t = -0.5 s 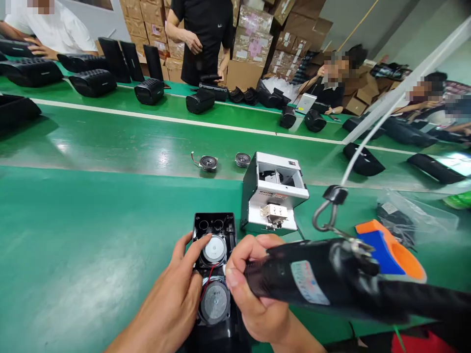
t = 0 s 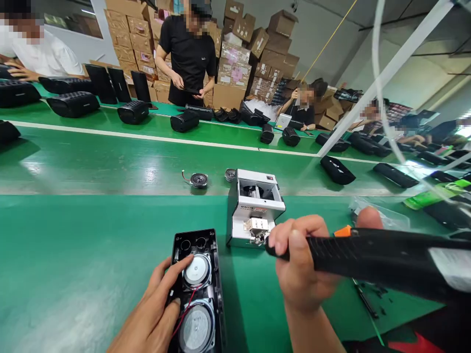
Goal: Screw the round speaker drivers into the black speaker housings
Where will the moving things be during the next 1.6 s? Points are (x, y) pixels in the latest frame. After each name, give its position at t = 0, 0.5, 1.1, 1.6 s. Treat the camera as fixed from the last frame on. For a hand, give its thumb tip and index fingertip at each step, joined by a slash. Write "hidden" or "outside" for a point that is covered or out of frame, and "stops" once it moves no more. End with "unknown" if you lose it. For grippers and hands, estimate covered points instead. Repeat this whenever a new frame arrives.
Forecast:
black electric screwdriver: (383, 259) (351, 240) (301, 329) (306, 331)
left hand: (165, 286)/(187, 260) (172, 274)/(191, 248) (175, 282)/(195, 250) (177, 284)/(197, 250)
right hand: (293, 233)/(366, 216) (281, 234)/(320, 207) (247, 321)/(262, 321) (254, 330)/(286, 313)

